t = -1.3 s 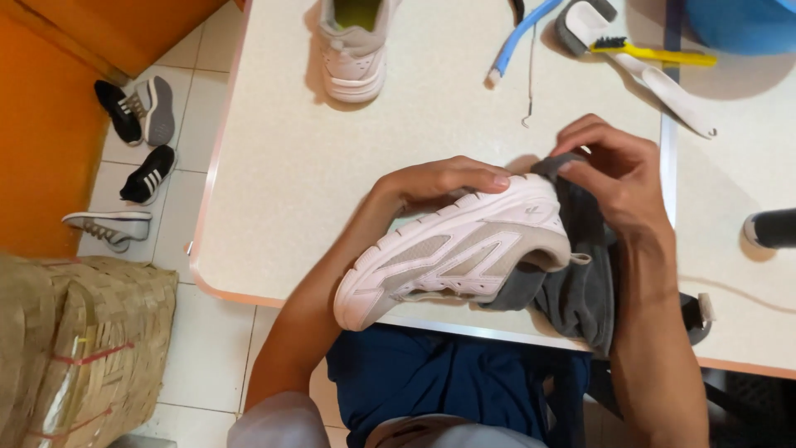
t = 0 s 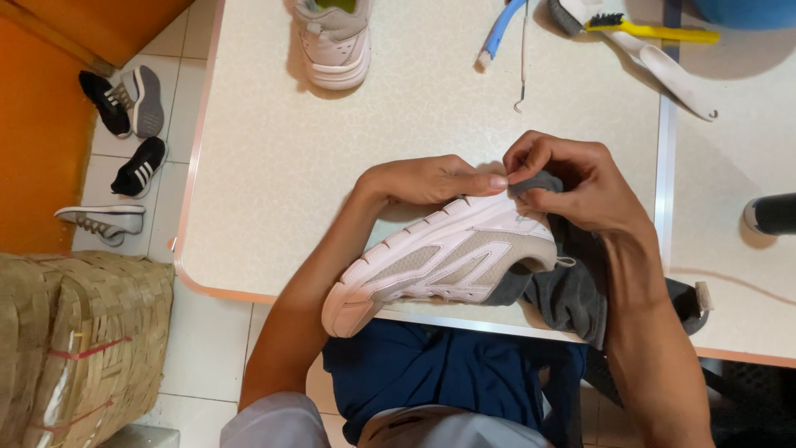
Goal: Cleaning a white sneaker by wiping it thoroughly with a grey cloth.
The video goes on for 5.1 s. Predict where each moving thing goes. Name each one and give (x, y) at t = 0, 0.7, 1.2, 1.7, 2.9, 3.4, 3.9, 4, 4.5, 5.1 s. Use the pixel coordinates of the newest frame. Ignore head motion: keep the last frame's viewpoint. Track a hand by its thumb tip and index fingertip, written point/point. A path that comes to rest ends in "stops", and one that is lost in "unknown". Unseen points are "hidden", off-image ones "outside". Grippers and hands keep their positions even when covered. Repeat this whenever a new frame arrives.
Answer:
white and grey sneaker: (442, 259) (450, 254) (464, 100) (479, 48) (583, 58) (595, 92) (580, 62) (616, 80) (435, 14) (470, 3)
grey cloth: (570, 274) (572, 273) (573, 239) (548, 217) (556, 221) (596, 225) (555, 242) (546, 258) (549, 241) (580, 260)
left hand: (507, 186)/(495, 224) (504, 180)/(488, 221) (366, 55)/(390, 46) (368, 92)/(313, 57) (513, 157)/(494, 86) (467, 162)/(459, 93) (460, 139)/(431, 36) (486, 153)/(471, 63) (432, 75)/(371, 50) (610, 188)/(571, 86)
right hand: (517, 197)/(513, 184) (525, 185)/(526, 175) (652, 108)/(627, 115) (630, 108)/(617, 121) (621, 102)/(628, 114) (776, 98)/(768, 131) (585, 131)/(606, 138) (509, 164)/(513, 150) (572, 137)/(575, 114) (601, 134)/(611, 120)

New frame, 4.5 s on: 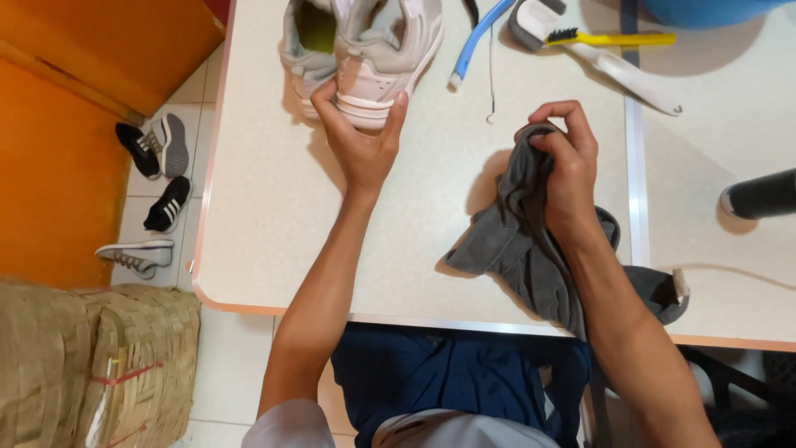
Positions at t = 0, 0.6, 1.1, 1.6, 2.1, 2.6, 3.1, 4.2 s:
white and grey sneaker: (388, 50) (408, 39) stops
grey cloth: (522, 236) (548, 250) (543, 127) (475, 234) (511, 232) (501, 202) (499, 119) (464, 204)
left hand: (400, 98)/(346, 83) (561, 181)/(516, 96) (309, 3)/outside (252, 311)/(288, 305) (482, 208)/(511, 194) (413, 97)/(439, 80) (166, 60)/(171, 45) (447, 237)/(453, 209)
right hand: (532, 140)/(531, 120) (552, 135)/(558, 122) (711, 125)/(710, 106) (676, 292)/(663, 275) (574, 268)/(551, 269) (573, 250)/(553, 260) outside (534, 251)/(511, 223)

